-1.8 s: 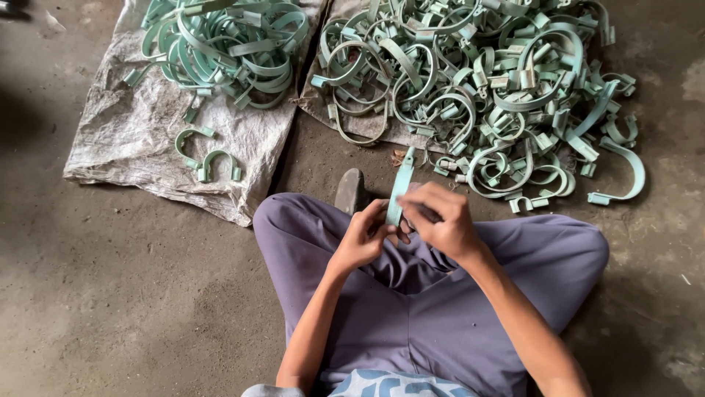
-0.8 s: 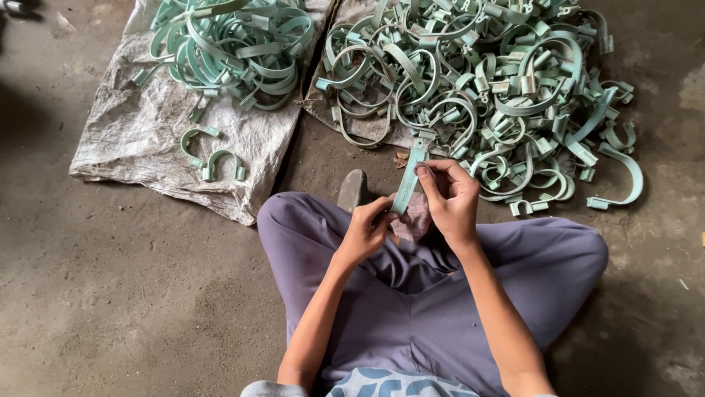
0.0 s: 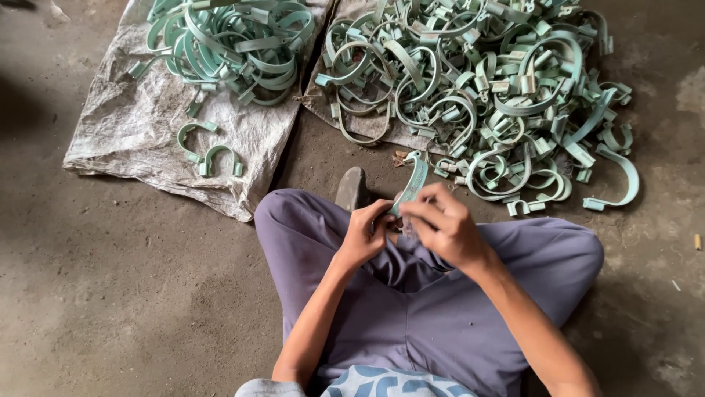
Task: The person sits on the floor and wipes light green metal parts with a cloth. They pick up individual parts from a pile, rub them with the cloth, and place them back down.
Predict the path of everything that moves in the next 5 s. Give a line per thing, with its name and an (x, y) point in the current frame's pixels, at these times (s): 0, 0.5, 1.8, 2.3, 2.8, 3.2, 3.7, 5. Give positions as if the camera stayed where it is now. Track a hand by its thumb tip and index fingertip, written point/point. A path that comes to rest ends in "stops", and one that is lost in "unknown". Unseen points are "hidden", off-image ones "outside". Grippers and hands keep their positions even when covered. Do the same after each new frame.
light green U-shaped clamp: (415, 180) (403, 192) (416, 170) (411, 164) (388, 163) (403, 155) (409, 186) (392, 204)
mauve wiping cloth: (412, 226) (428, 228) (420, 223) (420, 211) (403, 213) (396, 210) (426, 225) (414, 206)
left hand: (393, 210)/(401, 210) (394, 213)/(409, 192) (404, 212)/(410, 201) (393, 209)/(402, 187) (378, 204)/(379, 181) (388, 207)/(391, 185) (401, 219)/(403, 202) (392, 202)/(402, 185)
right hand: (408, 208)/(401, 208) (435, 205)/(433, 200) (421, 179)/(420, 174) (419, 194)/(424, 188) (402, 209)/(393, 204) (386, 196)/(385, 193) (431, 198)/(430, 196) (404, 185)/(408, 180)

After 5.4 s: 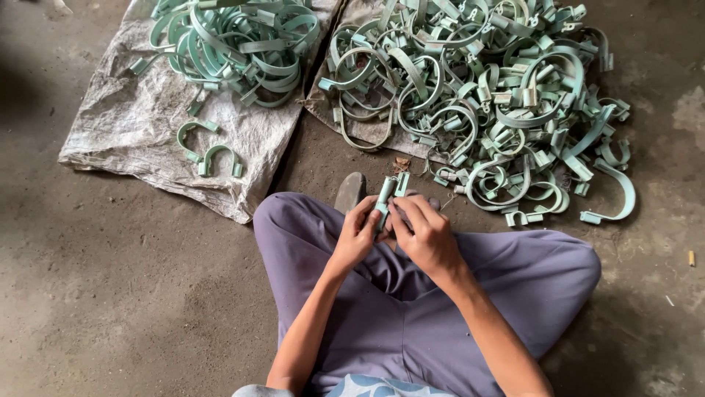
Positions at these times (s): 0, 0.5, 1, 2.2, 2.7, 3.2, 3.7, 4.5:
light green U-shaped clamp: (386, 198) (394, 200) (345, 198) (370, 181) (377, 193) (390, 206) (380, 199) (434, 219)
mauve wiping cloth: (405, 215) (416, 216) (410, 214) (398, 228) (398, 221) (420, 230) (398, 226) (424, 218)
left hand: (380, 207)/(393, 196) (392, 218)/(398, 192) (381, 213)/(389, 198) (364, 200)/(367, 182) (372, 203)/(378, 185) (350, 198)/(352, 196) (361, 202)/(353, 209) (402, 227)/(417, 238)
right hand: (389, 203)/(391, 198) (416, 185)/(419, 182) (411, 190)/(411, 183) (397, 203)/(393, 201) (384, 209)/(378, 205) (436, 202)/(433, 195) (412, 200)/(412, 191) (451, 193)/(454, 186)

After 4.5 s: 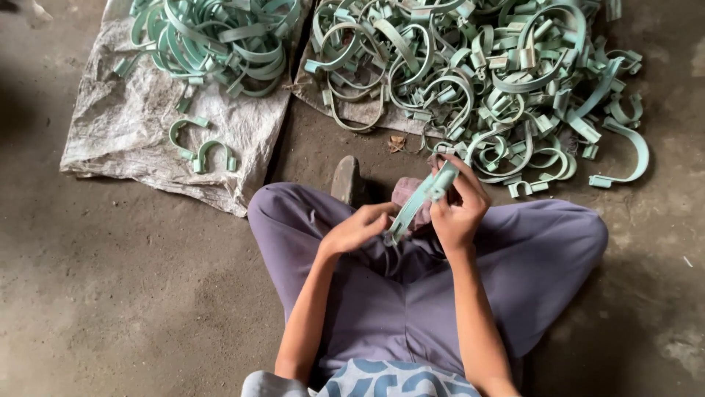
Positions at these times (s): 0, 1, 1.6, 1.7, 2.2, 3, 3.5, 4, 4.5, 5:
light green U-shaped clamp: (421, 198) (386, 169) (417, 175) (420, 179) (422, 181) (383, 140) (372, 137) (398, 164) (374, 145) (369, 149)
mauve wiping cloth: (410, 198) (416, 200) (432, 203) (431, 217) (428, 214) (403, 235) (416, 229) (403, 231) (407, 231) (409, 223)
left hand: (389, 209)/(408, 219) (350, 196)/(371, 198) (373, 194)/(383, 221) (374, 196)/(384, 224) (383, 208)/(380, 195) (358, 190)/(359, 184) (340, 183)/(338, 176) (365, 210)/(380, 176) (334, 195)/(363, 184) (354, 194)/(372, 188)
right hand: (436, 169)/(437, 163) (428, 175)/(428, 168) (444, 182)/(448, 164) (441, 186)/(443, 163) (444, 178)/(448, 164) (426, 198)/(424, 189) (408, 204)/(431, 197) (407, 197)/(402, 197) (409, 196)/(410, 176) (417, 196)/(427, 181)

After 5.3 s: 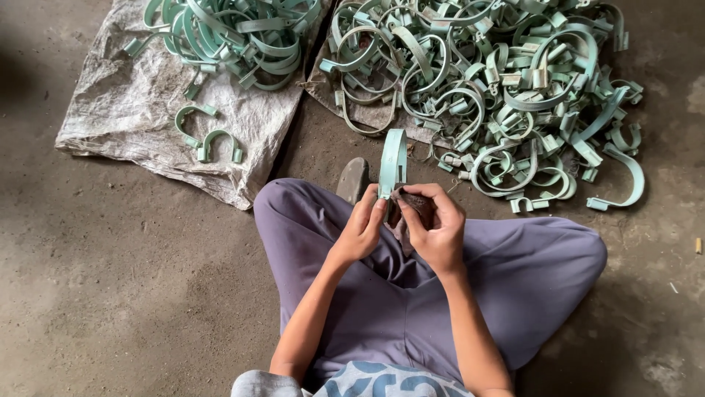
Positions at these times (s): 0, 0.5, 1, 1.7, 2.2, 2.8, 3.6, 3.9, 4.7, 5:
light green U-shaped clamp: (392, 158) (389, 161) (425, 137) (411, 127) (410, 126) (418, 112) (401, 112) (406, 109) (395, 102) (388, 101)
mauve wiping cloth: (413, 215) (407, 215) (412, 202) (408, 198) (402, 212) (401, 205) (414, 199) (432, 216) (408, 214) (402, 221)
left hand: (378, 199)/(393, 193) (382, 198)/(394, 191) (412, 159)/(413, 150) (396, 160)/(399, 149) (386, 160)/(391, 149) (385, 155)/(394, 140) (376, 153)/(381, 142) (377, 152)/(383, 139) (371, 146)/(378, 133) (374, 148)/(377, 133)
right hand: (401, 200)/(406, 192) (393, 194)/(396, 196) (420, 167)/(417, 156) (409, 169)/(409, 163) (401, 184)/(398, 174) (400, 178)/(396, 170) (426, 165)/(420, 163) (452, 186)/(435, 187) (398, 159)/(395, 161) (385, 162)/(390, 165)

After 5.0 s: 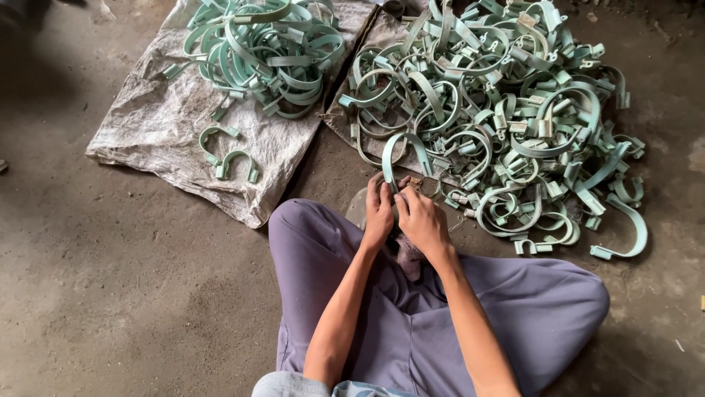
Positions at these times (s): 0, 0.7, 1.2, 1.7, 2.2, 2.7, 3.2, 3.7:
light green U-shaped clamp: (403, 141) (410, 148) (413, 143) (410, 149) (410, 151) (419, 161) (407, 166) (251, 25)
mauve wiping cloth: (409, 256) (407, 255) (404, 254) (405, 253) (404, 255) (406, 257) (424, 242) (428, 238)
left hand: (386, 183)/(391, 170) (391, 191)/(394, 177) (385, 187)/(391, 173) (390, 189)/(393, 174) (389, 188)/(394, 176) (394, 191)/(401, 180) (378, 187)/(388, 188) (262, 55)/(248, 80)
right hand: (397, 198)/(401, 201) (402, 202)/(403, 204) (394, 200)/(402, 206) (399, 197)/(405, 205) (400, 200)/(406, 212) (401, 207)/(408, 215) (456, 204)/(454, 216) (459, 216)/(452, 229)

